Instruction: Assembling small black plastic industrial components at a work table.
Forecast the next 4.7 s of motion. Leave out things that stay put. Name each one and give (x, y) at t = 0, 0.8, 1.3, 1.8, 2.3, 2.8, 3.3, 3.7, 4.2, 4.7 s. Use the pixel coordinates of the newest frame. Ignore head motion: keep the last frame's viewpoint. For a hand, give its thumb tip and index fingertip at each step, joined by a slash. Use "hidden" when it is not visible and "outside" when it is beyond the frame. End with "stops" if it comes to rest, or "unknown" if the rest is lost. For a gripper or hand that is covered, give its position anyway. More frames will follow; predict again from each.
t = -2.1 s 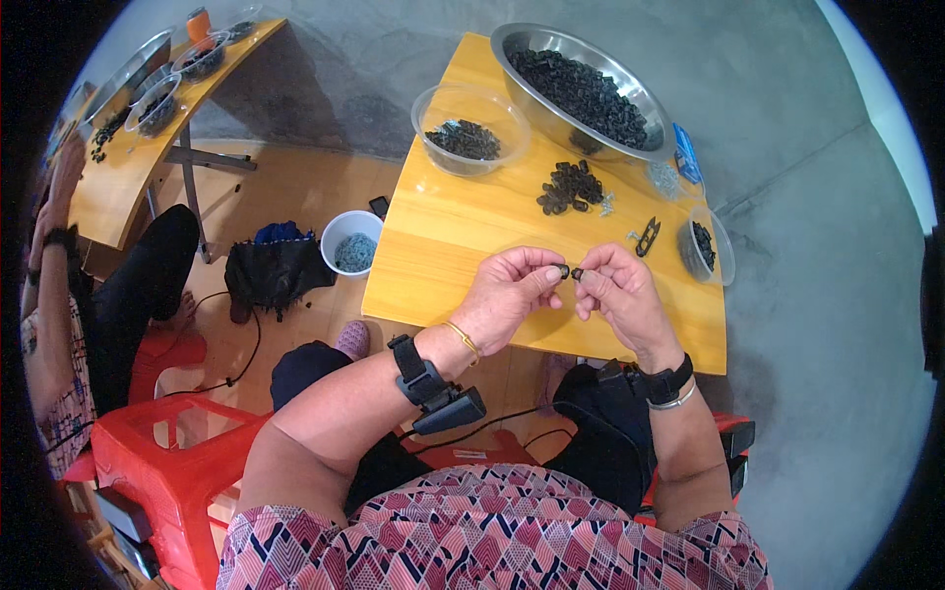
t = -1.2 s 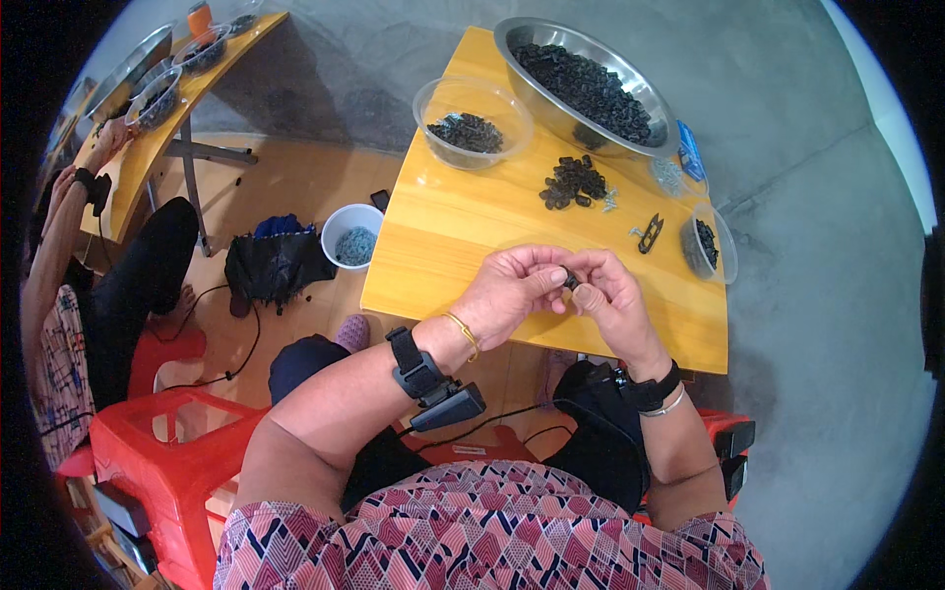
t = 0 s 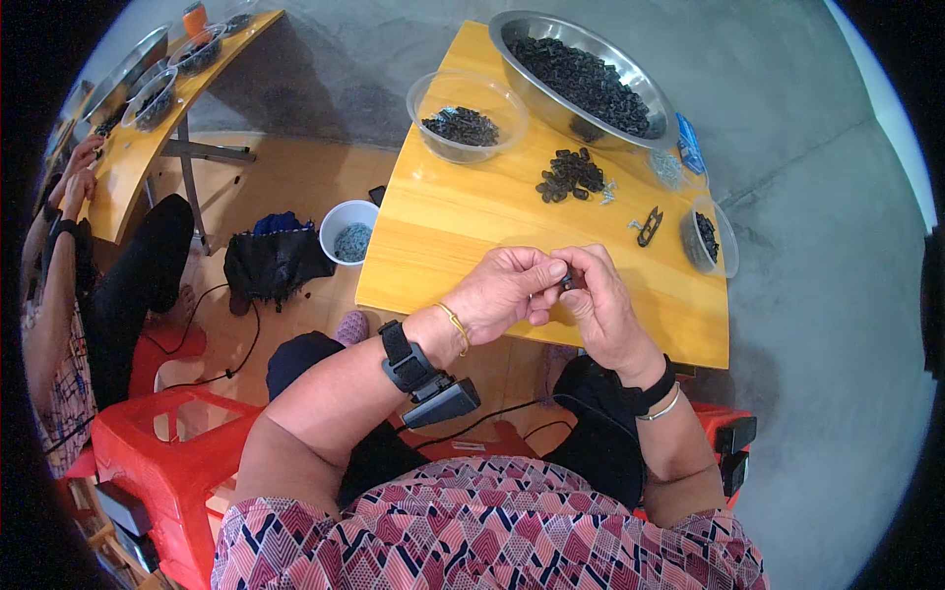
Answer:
black plastic cord-lock housing: (569, 277) (565, 265) (611, 300) (653, 375) (650, 348) (716, 227) hidden hidden hidden hidden
black plastic cord-lock housing: hidden hidden hidden hidden hidden hidden hidden hidden (576, 197) (599, 267)
left hand: (557, 261)/(563, 280) (551, 261)/(558, 273) (592, 293)/(597, 314) (630, 377)/(630, 384) (589, 360)/(592, 368) (547, 281)/(556, 288) (532, 274)/(546, 266) (530, 264)/(541, 250) (534, 271)/(548, 260) (537, 260)/(552, 253)
right hand: (562, 291)/(563, 259) (556, 276)/(555, 249) (615, 316)/(621, 293) (684, 376)/(666, 352) (647, 353)/(650, 339) (688, 235)/(694, 217) (617, 196)/(609, 174) (601, 220)/(596, 202) (583, 202)/(584, 196) (605, 271)/(609, 261)

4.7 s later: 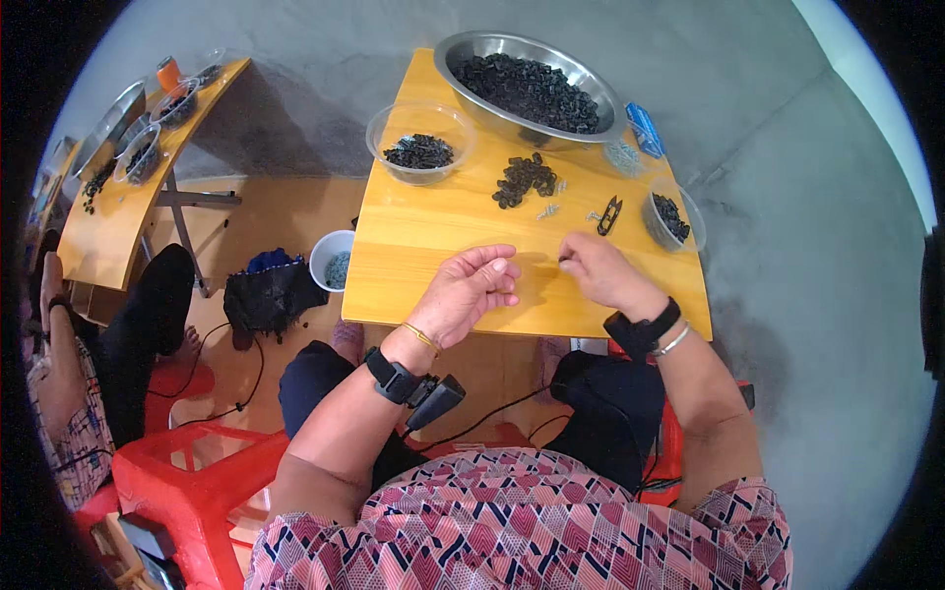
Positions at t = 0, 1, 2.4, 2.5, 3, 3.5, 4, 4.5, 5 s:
black plastic cord-lock housing: (563, 261) (509, 271) stops
small metal spring: hidden (561, 263) (530, 267) (529, 268) (523, 272) (530, 272) (524, 271) (517, 269) hidden
right hand: (569, 264)/(571, 254) (567, 265)/(569, 254) (543, 265)/(538, 257) (541, 268)/(536, 258) (534, 271)/(532, 262) (540, 264)/(534, 258) (532, 271)/(530, 266) (520, 269)/(523, 265) (518, 267)/(522, 271)

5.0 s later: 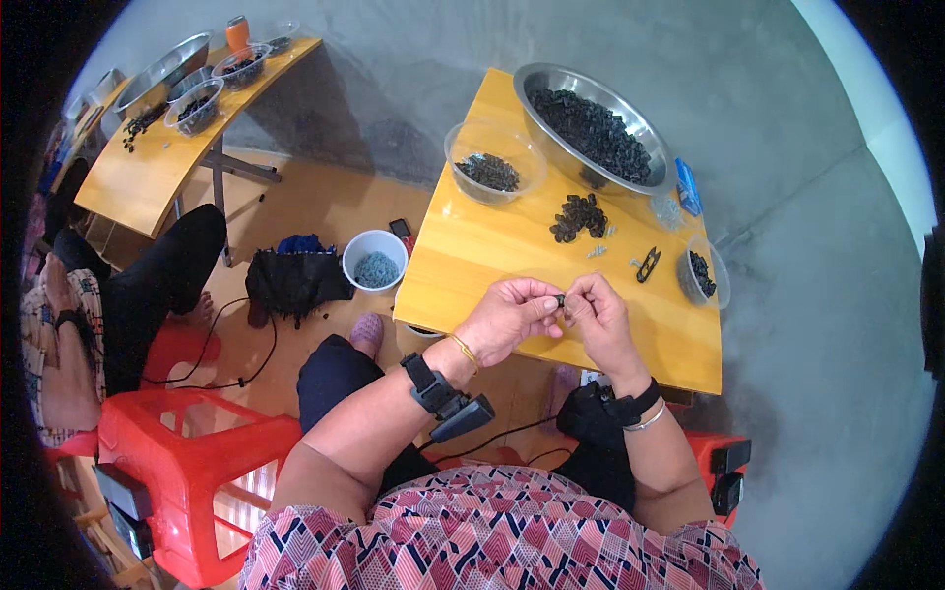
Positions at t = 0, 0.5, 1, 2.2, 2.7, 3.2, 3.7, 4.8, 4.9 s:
black plastic cord-lock housing: (560, 301) (545, 280) (548, 283) (556, 291) (553, 295) (557, 293) (558, 293) (554, 287) (554, 287)
left hand: (554, 300)/(565, 296) (536, 284)/(550, 279) (537, 284)/(549, 281) (544, 287)/(556, 283) (543, 285)/(559, 284) (547, 286)/(557, 272) (552, 288)/(554, 270) (540, 277)/(546, 288) (539, 277)/(545, 287)
right hand: (569, 297)/(572, 302) (580, 242)/(578, 235) (574, 242)/(576, 234) (569, 291)/(570, 285) (559, 301)/(567, 294) (556, 301)/(546, 281) (556, 305)/(547, 282) (566, 299)/(559, 283) (569, 300)/(568, 285)

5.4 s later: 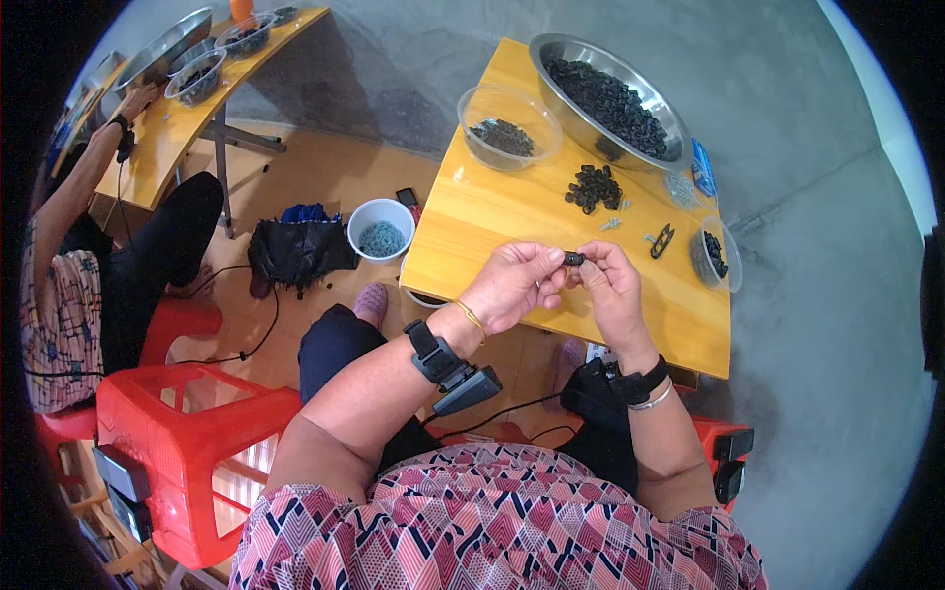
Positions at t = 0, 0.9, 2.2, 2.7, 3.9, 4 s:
left hand: (555, 247)/(559, 266) (559, 255)/(575, 254) (560, 257)/(572, 246) (559, 257)/(573, 250) (570, 242)/(566, 235) (568, 239)/(564, 229)
right hand: (581, 265)/(580, 253) (704, 240)/(710, 226) (596, 215)/(596, 205) (602, 211)/(602, 204) (631, 291)/(629, 283) (628, 292)/(626, 283)

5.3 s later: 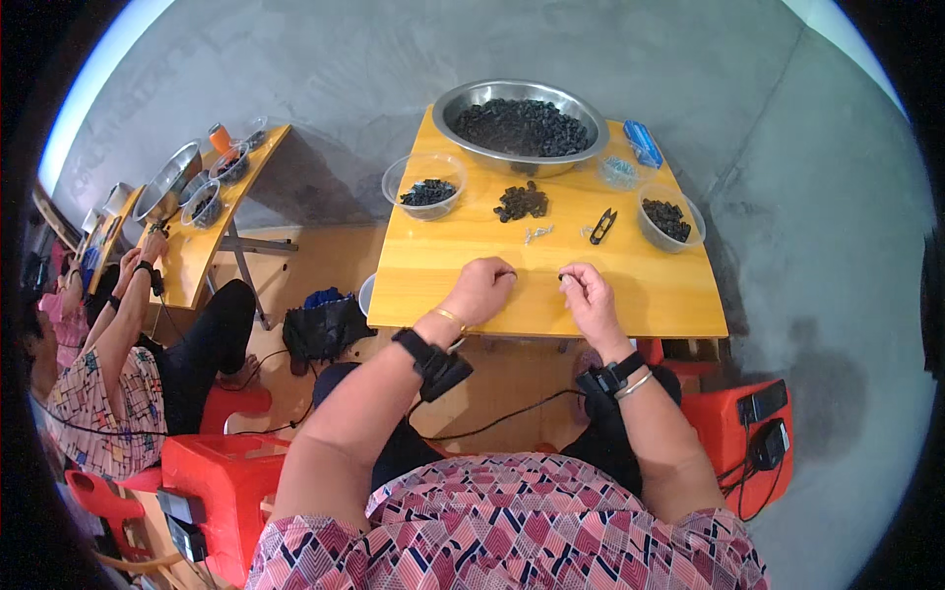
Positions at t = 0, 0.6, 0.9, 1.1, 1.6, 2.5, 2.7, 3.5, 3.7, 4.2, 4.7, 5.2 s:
black plastic cord-lock housing: (511, 273) (497, 289) (497, 290) (497, 290) (503, 316) (518, 349) (515, 351) (503, 339) (498, 336) (514, 351) (515, 346) (517, 342)
black plastic plunger: (563, 277) (549, 234) stops
small metal spring: hidden hidden hidden hidden (554, 294) (550, 340) (547, 340) (527, 348) (534, 347) (532, 347) (527, 346) hidden
left hand: (510, 277)/(509, 275) (495, 294)/(502, 293) (497, 295)/(504, 292) (496, 294)/(503, 291) (495, 318)/(515, 309) (508, 356)/(524, 336) (509, 358)/(523, 336) (499, 342)/(513, 325) (502, 345)/(513, 324) (516, 359)/(529, 341) stops
right hand: (565, 280)/(564, 277) (591, 222)/(594, 220) (584, 230)/(593, 229) (580, 231)/(589, 227) (561, 292)/(555, 286) (571, 339)/(561, 328) (565, 340)/(557, 330) (538, 352)/(535, 341) (546, 352)/(540, 338) (545, 351)/(539, 341) (541, 349)/(536, 341) (537, 341)/(533, 329)

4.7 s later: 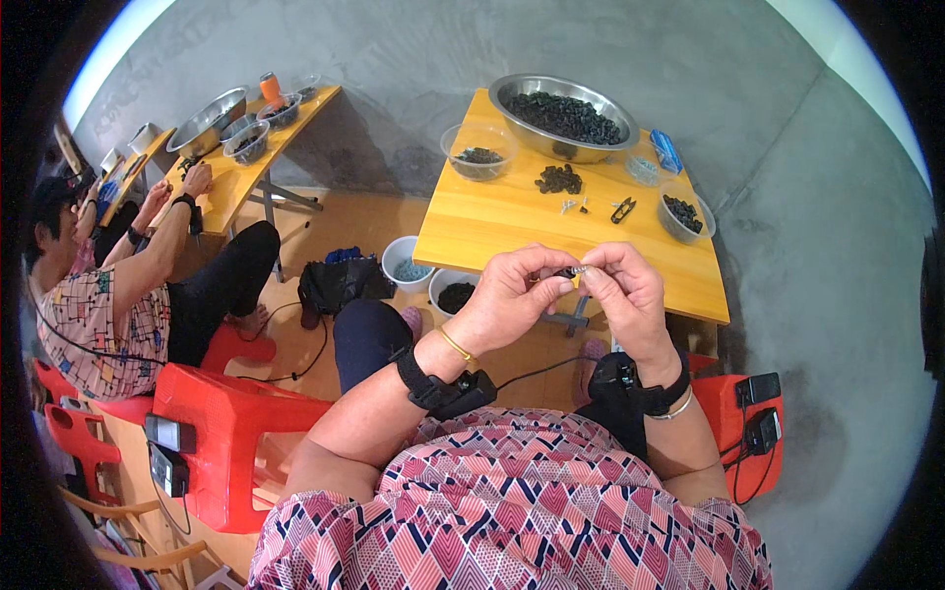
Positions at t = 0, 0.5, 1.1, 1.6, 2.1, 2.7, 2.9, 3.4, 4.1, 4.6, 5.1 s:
black plastic cord-lock housing: (565, 273) (565, 273) (531, 260) (519, 256) (548, 259) (556, 272) (556, 276) (555, 275) (561, 275) (570, 283) (569, 280)
black plastic plunger: (583, 209) (583, 209) (583, 209) (588, 213) (581, 243) (568, 275) (566, 280) (561, 281) (565, 286) (574, 289) hidden
left hand: (568, 285)/(575, 269) (565, 285)/(568, 274) (529, 265)/(537, 261) (516, 262)/(523, 256) (543, 262)/(550, 253) (552, 274)/(559, 266) (548, 274)/(557, 268) (547, 267)/(560, 258) (560, 278)/(566, 249) (553, 267)/(564, 286) (555, 272)/(564, 282)
right hand: (590, 273)/(587, 266) (584, 272)/(581, 262) (598, 230)/(597, 226) (588, 217)/(591, 213) (589, 247)/(583, 239) (577, 280)/(569, 267) (574, 286)/(567, 273) (566, 288)/(572, 280) (571, 289)/(575, 266) (569, 300)/(566, 264) (560, 295)/(561, 267)

